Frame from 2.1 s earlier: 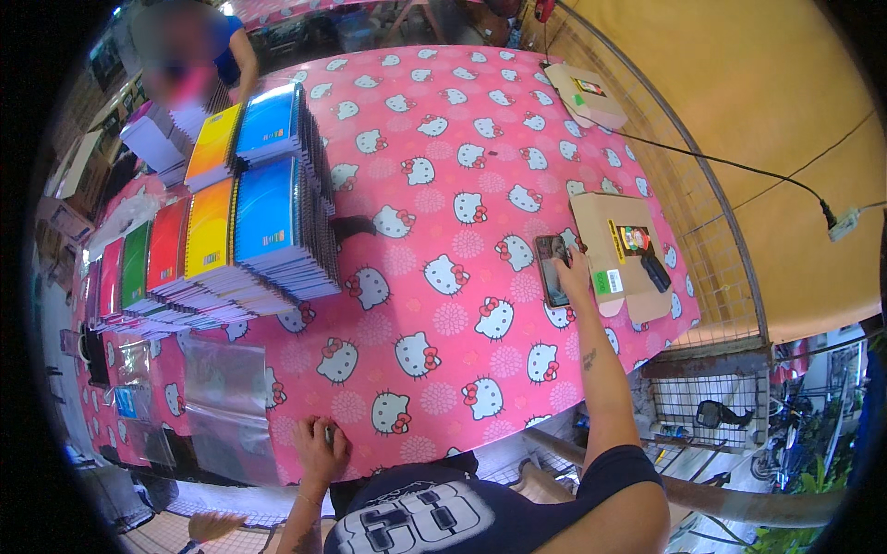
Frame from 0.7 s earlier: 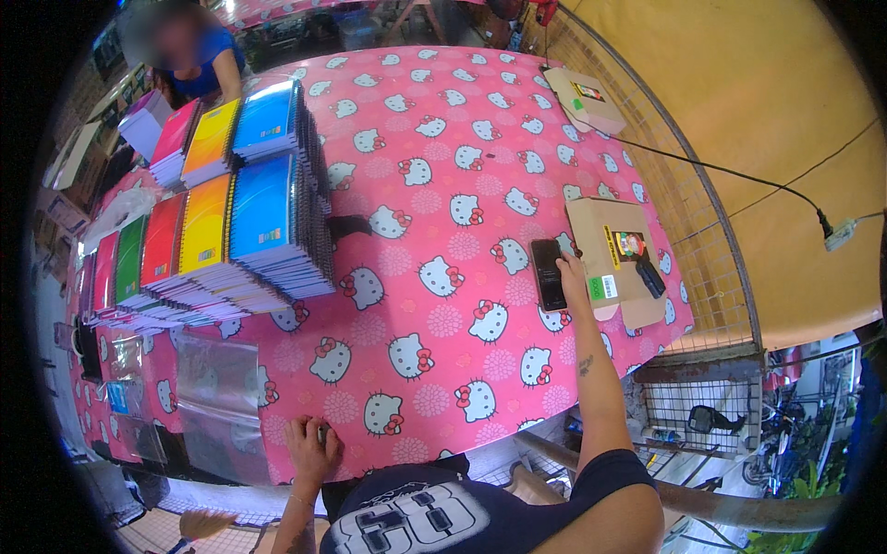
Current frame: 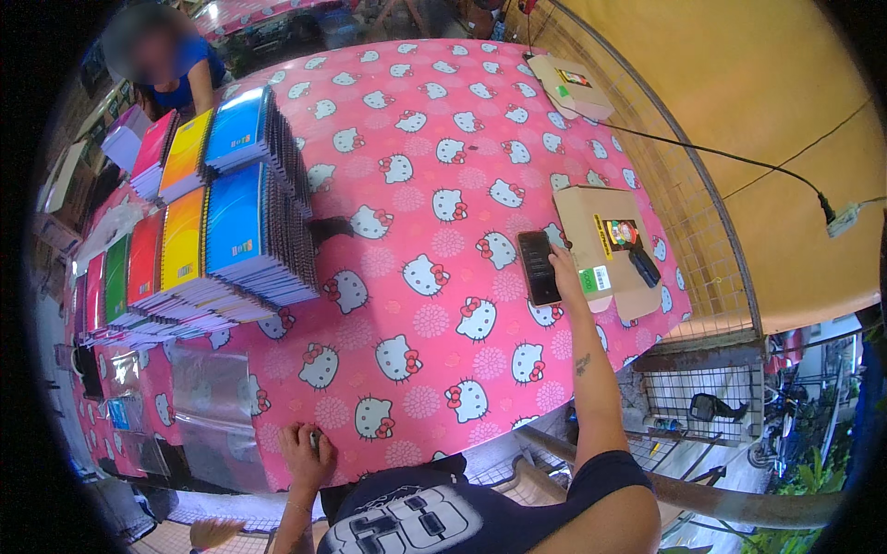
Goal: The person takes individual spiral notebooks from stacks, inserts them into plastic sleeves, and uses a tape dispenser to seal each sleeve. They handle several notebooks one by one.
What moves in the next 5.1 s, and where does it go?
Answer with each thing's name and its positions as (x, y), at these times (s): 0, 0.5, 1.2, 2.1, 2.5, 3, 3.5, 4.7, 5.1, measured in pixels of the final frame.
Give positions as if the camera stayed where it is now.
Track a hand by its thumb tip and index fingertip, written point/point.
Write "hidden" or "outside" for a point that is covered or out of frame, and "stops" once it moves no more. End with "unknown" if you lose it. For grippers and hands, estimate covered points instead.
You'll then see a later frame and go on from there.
black smartphone: (539, 267) (537, 270) (534, 264) (512, 281) stops
plastic-wrapped notebook bundle: (122, 414) (122, 414) (122, 414) (122, 414) (122, 414) (122, 414) (129, 413) (100, 441) (102, 438)
left hand: (322, 438)/(312, 429) (320, 443)/(310, 433) (319, 444)/(309, 435) (285, 465)/(272, 456) (195, 503)/(187, 498) (140, 480)/(133, 475) (135, 433)/(124, 420) (91, 384)/(94, 382) (94, 409)/(93, 403)
right hand: (550, 255)/(550, 243) (549, 260)/(550, 246) (525, 284)/(558, 253) (490, 230)/(519, 196) (175, 437)/(162, 398) (128, 453)/(119, 428) (125, 389)/(136, 383) (102, 436)/(93, 425) (102, 438)/(96, 420)

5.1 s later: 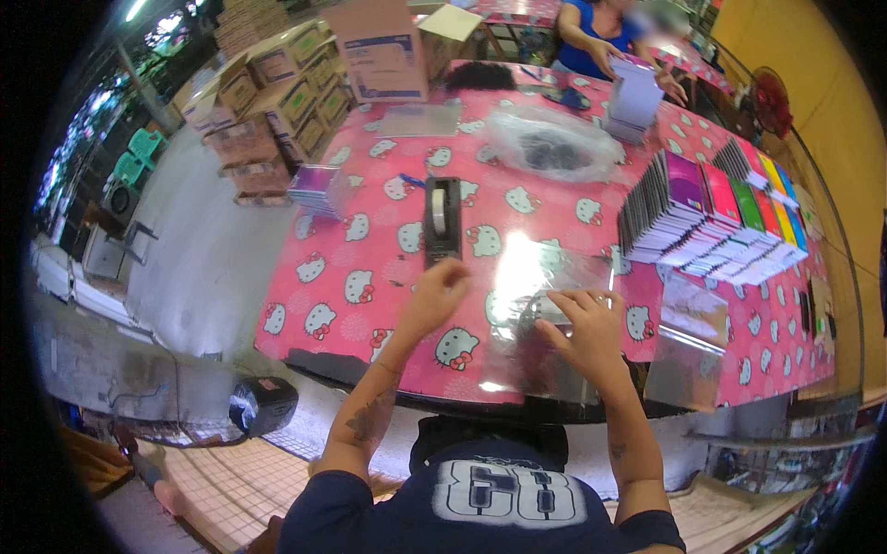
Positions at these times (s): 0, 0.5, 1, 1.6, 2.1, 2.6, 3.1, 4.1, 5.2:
plastic-wrapped notebook bundle: (550, 325) (561, 315) (565, 321) (556, 314) (557, 321) (553, 312) (547, 315) (570, 320) (573, 350)
left hand: (468, 281)/(467, 273) (527, 298)/(536, 290) (570, 294)/(577, 253) (558, 316)/(550, 256) (548, 319)/(557, 299) (477, 250)/(459, 235) (420, 271)/(420, 273) (572, 321)/(568, 285) (438, 250)/(438, 249)
right hand: (543, 325)/(553, 297) (595, 316)/(624, 282) (558, 348)/(554, 324) (563, 301)/(551, 286) (567, 325)/(564, 306) (564, 308)/(577, 277) (559, 311)/(569, 281) (584, 315)/(589, 298) (560, 344)/(566, 326)

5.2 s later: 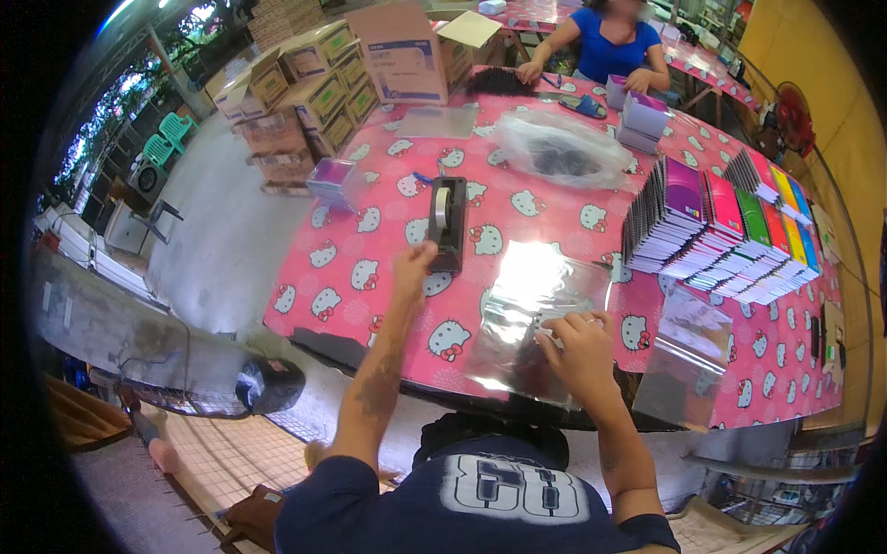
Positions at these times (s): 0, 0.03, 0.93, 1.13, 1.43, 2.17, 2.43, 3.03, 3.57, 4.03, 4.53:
plastic-wrapped notebook bundle: (552, 349) (542, 351) (551, 337) (556, 340) (556, 344) (558, 351) (555, 343) (556, 340) (557, 339) (548, 333) (458, 297)
left hand: (433, 246)/(435, 245) (430, 251)/(433, 251) (539, 319)/(546, 314) (547, 318)/(554, 314) (568, 319)/(581, 297) (545, 346)/(554, 321) (554, 329)/(550, 315) (428, 244)/(424, 240) (464, 261)/(459, 255) (542, 304)/(543, 301) (458, 308)/(430, 258)
right hand: (539, 342)/(546, 325) (536, 342)/(543, 324) (612, 306)/(609, 291) (571, 358)/(582, 327) (549, 364)/(550, 335) (562, 344)/(558, 328) (559, 339)/(564, 314) (562, 329)/(577, 304) (564, 330)/(580, 306) (556, 327)/(574, 299) (582, 333)/(581, 311)

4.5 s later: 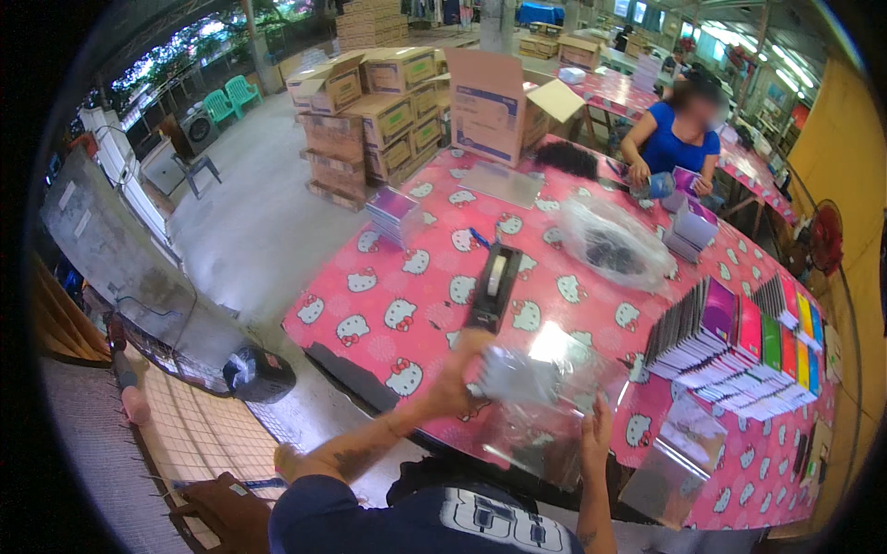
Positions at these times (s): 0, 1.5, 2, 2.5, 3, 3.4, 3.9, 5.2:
plastic-wrapped notebook bundle: (516, 378) (412, 209) stops
pile of large clear plastic sleeves: (676, 460) (676, 460) (682, 472) (739, 480) stops
stack of assorted spiral notebooks: hidden (812, 368) (812, 368) (812, 368) (722, 458) (714, 470) (698, 464) (704, 463)
yellow spiral notebook: hidden (788, 352) (788, 352) (790, 356) (729, 428) (709, 467) hidden hidden
green spiral notebook: (771, 343) (771, 343) (771, 343) (771, 343) (771, 343) (776, 344) (695, 458) hidden
red spiral notebook: (789, 353) (789, 353) (789, 353) (789, 353) (789, 353) (794, 355) (696, 468) hidden
left hand: (495, 378)/(485, 328) (798, 391)/(815, 366) (670, 463)/(669, 440) (788, 395)/(799, 384) (706, 453)/(719, 447) (751, 389)/(768, 369) (664, 467)/(683, 457) (767, 417)/(757, 410)
right hand: (596, 424)/(599, 403) (799, 398)/(819, 383) (706, 468)/(713, 456) (781, 429)/(800, 413) (722, 461)/(727, 453) (770, 384)/(779, 367) (712, 455)/(715, 446) (701, 469)/(704, 464)

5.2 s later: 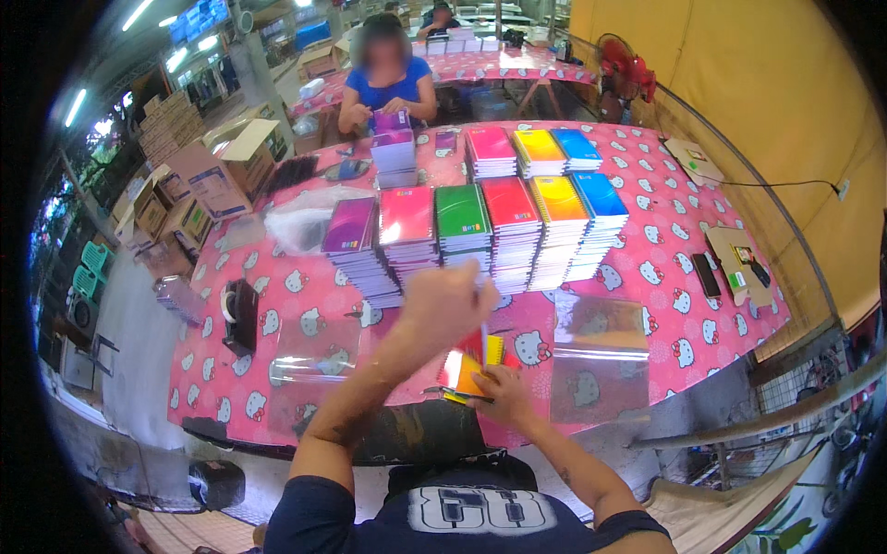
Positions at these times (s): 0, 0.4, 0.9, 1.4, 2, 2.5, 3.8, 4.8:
stack of assorted spiral notebooks: (471, 371) (483, 366) (481, 367) (473, 374) (421, 410) (416, 418) (328, 369) (304, 369)
left hand: (497, 287)/(479, 285) (404, 261)/(396, 217) (475, 393)/(472, 364) (437, 391)/(441, 373) (413, 432)/(411, 380) (407, 444)/(408, 393) (299, 355)/(308, 365) (281, 378)/(282, 369)
right hand: (492, 376)/(496, 368) (634, 233)/(629, 204) (512, 379)/(519, 369) (480, 369)/(477, 366) (418, 440)/(457, 388) (401, 435)/(433, 399) (346, 371)/(357, 375) (328, 393)/(332, 384)

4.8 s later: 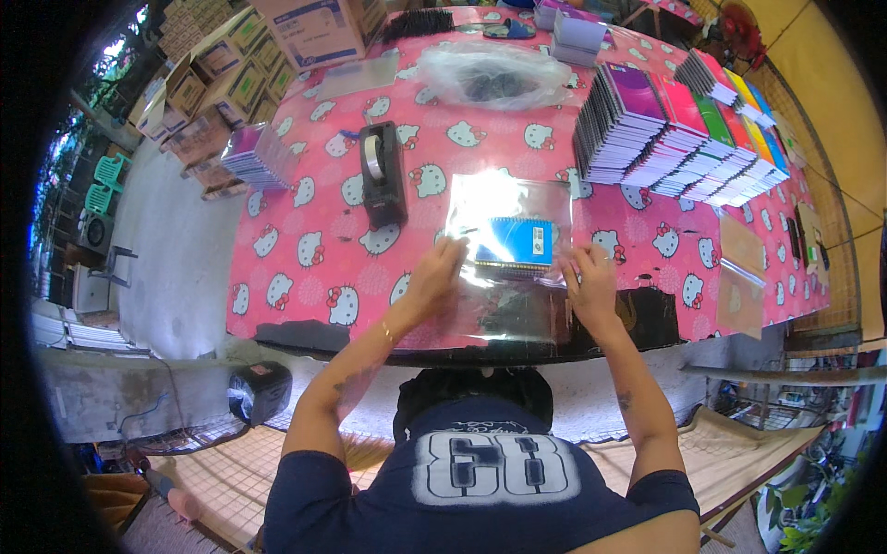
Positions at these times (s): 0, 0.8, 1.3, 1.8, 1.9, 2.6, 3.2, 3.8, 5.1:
stack of assorted spiral notebooks: (511, 245) (515, 246) (512, 246) (519, 252) (516, 250) (525, 243) (514, 247) (516, 254) (527, 256)
clear plastic sleeve: (507, 263) (514, 238) (514, 239) (514, 247) (511, 245) (520, 240) (510, 247) (517, 252) (528, 255)
left hand: (461, 258)/(465, 246) (506, 196)/(503, 191) (506, 194)/(512, 178) (507, 255)/(510, 243) (512, 255)/(514, 243) (500, 266)/(502, 242) (378, 211)/(381, 217) (508, 246)/(488, 254) (385, 203)/(387, 202)
right hand: (550, 277)/(557, 266) (485, 296)/(493, 261) (488, 295)/(492, 261) (486, 297)/(491, 263) (491, 296)/(494, 262) (534, 271)/(528, 251) (526, 275)/(524, 254) (521, 274)/(521, 256) (532, 258)/(530, 234)

